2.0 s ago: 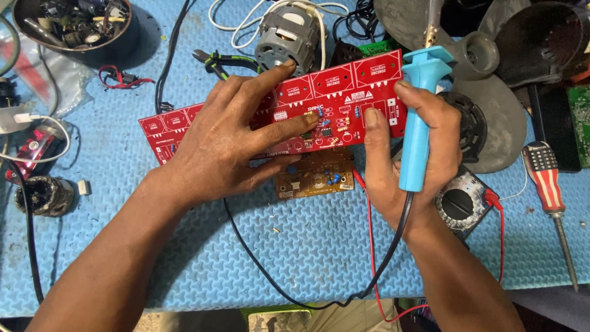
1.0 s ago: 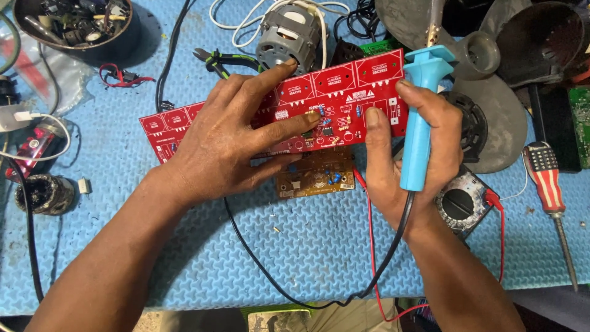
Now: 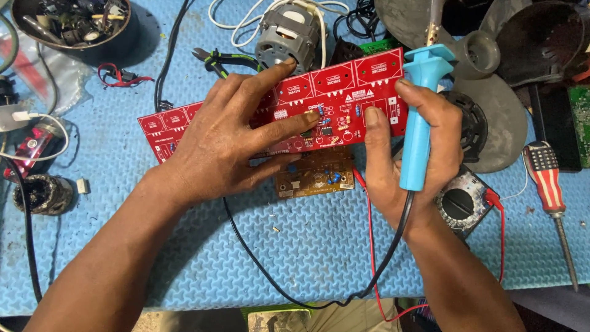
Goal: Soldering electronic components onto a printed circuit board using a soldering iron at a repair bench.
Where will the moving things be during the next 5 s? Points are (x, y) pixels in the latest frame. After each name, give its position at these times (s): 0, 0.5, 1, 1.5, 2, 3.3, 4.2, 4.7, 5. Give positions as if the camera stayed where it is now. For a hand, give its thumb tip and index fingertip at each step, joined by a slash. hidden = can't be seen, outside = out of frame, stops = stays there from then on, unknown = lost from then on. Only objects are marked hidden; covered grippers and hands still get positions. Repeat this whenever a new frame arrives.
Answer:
left hand: (297, 150)/(311, 117) (298, 151)/(313, 116) (299, 156)/(279, 109) (299, 154)/(286, 109) (301, 152)/(285, 110) (297, 161)/(286, 131) (298, 162)/(276, 118) (300, 155)/(275, 125) (299, 155)/(282, 130)

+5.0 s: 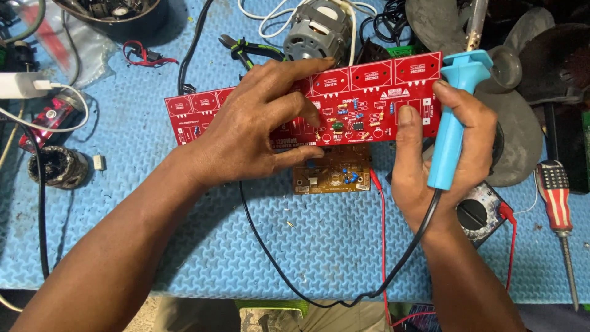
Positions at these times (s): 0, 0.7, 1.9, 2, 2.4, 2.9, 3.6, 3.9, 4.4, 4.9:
left hand: (326, 152)/(313, 124) (336, 143)/(304, 109) (303, 132)/(303, 115) (308, 132)/(303, 117) (307, 136)/(303, 118) (329, 158)/(313, 110) (320, 146)/(308, 105) (318, 147)/(307, 107) stops
right hand: (410, 114)/(443, 94) (410, 115)/(446, 94) (409, 113)/(444, 94) (408, 112)/(442, 93) (408, 113)/(442, 92) (409, 111)/(441, 92) (428, 115)/(446, 93) (426, 117)/(447, 94) (421, 116)/(446, 94) (418, 116)/(444, 93)

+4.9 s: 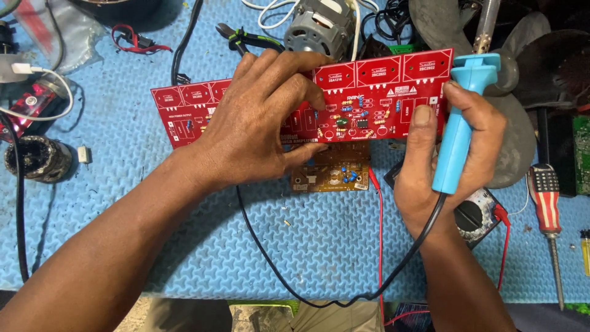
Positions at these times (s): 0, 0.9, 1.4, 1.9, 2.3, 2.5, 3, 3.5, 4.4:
blue-handled soldering iron: (471, 86) (472, 86) (504, 85) (497, 84) (491, 84) (490, 85) (488, 84) (488, 82) (499, 89)
left hand: (319, 146)/(312, 106) (322, 143)/(309, 106) (324, 141)/(309, 103) (324, 135)/(308, 99) (330, 131)/(309, 98) (328, 133)/(309, 98) (328, 133)/(306, 98) (324, 135)/(306, 97) (324, 128)/(311, 98)
right hand: (427, 116)/(454, 94) (431, 118)/(456, 94) (414, 119)/(483, 93) (369, 136)/(474, 89) (368, 129)/(463, 93) (368, 132)/(464, 91) (363, 131)/(460, 91) (377, 131)/(465, 89) (410, 123)/(471, 104)

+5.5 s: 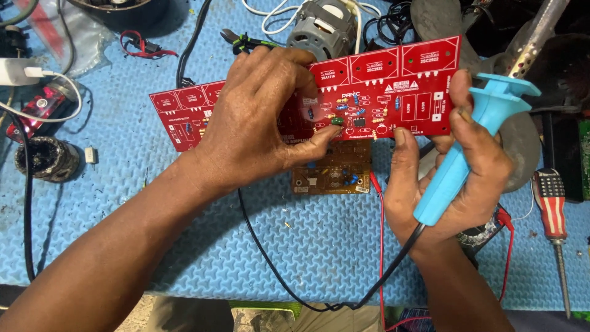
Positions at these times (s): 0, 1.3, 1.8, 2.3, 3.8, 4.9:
long red circuit board: (306, 97) (302, 96) (302, 96) (302, 96) (305, 97) outside
blue-handled soldering iron: (493, 105) (481, 87) (479, 87) (478, 86) (472, 87) (437, 150)
left hand: (338, 127)/(306, 99) (327, 149)/(317, 98) (325, 140)/(321, 106) (314, 125)/(325, 96) (334, 139)/(331, 123) (189, 34)/outside
right hand: (407, 137)/(456, 123) (401, 127)/(456, 98) (400, 125)/(453, 96) (401, 123)/(450, 94) (401, 120)/(448, 96) (442, 174)/(416, 154)

